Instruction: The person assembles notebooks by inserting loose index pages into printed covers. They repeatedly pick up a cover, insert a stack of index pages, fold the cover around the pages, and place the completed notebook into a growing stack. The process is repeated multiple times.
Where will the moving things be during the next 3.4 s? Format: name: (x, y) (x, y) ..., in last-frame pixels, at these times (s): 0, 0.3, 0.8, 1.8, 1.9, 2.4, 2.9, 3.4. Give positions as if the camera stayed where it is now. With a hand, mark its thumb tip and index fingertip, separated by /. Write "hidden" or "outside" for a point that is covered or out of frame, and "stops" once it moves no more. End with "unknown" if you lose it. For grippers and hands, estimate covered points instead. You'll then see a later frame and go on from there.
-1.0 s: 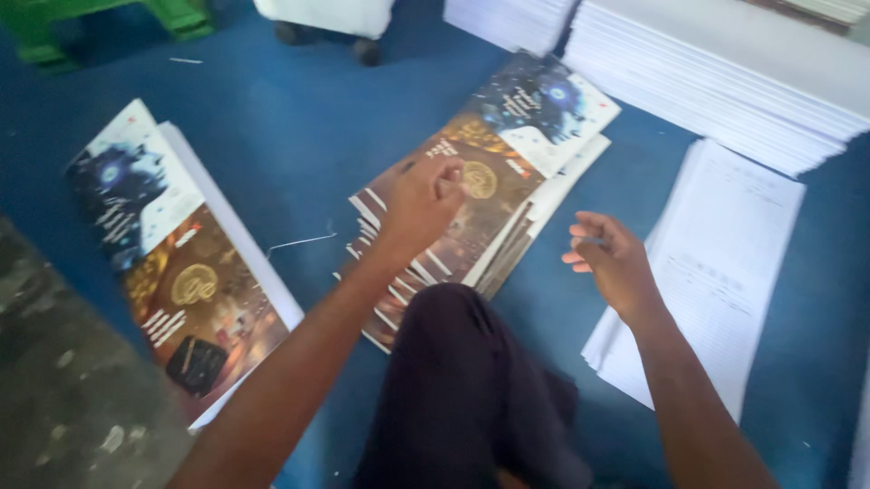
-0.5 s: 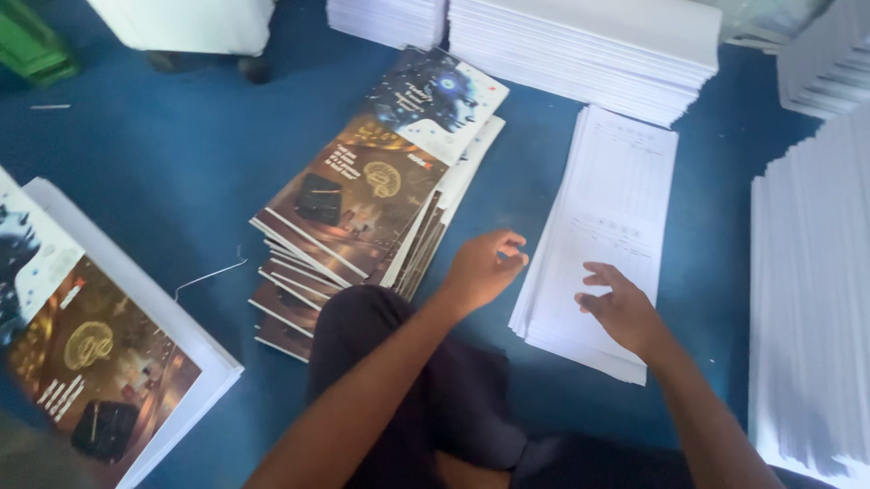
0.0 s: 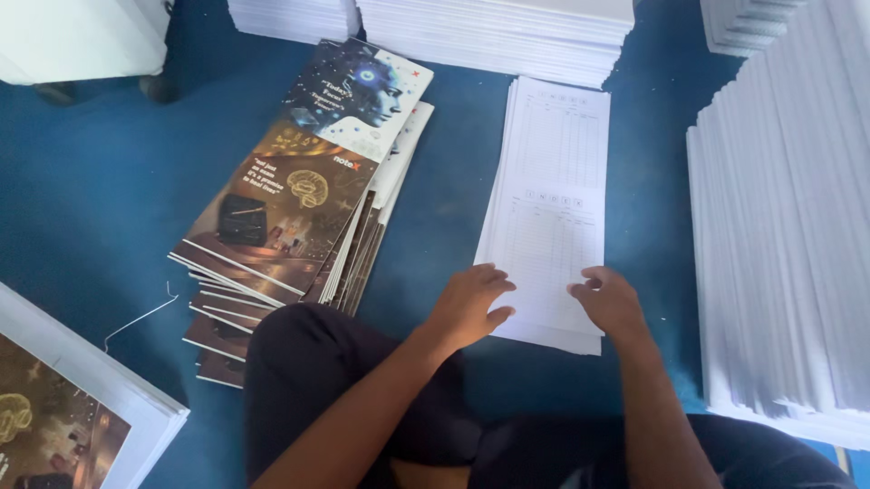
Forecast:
white printed index sheet: (551, 211) (551, 211) (551, 211) (556, 209) (554, 207) (556, 208) (558, 205) (535, 187)
left hand: (512, 311)/(512, 287) (509, 331)/(512, 297) (496, 319)/(506, 297) (593, 304)/(562, 301) (590, 300)/(564, 302) (575, 293)/(569, 296) (569, 279)/(560, 289) (502, 242)/(491, 252)
right hand: (573, 289)/(590, 275) (584, 297)/(610, 290) (589, 306)/(607, 298) (606, 260)/(596, 276) (603, 260)/(593, 277) (602, 265)/(605, 278) (594, 279)/(614, 281) (571, 298)/(615, 280)

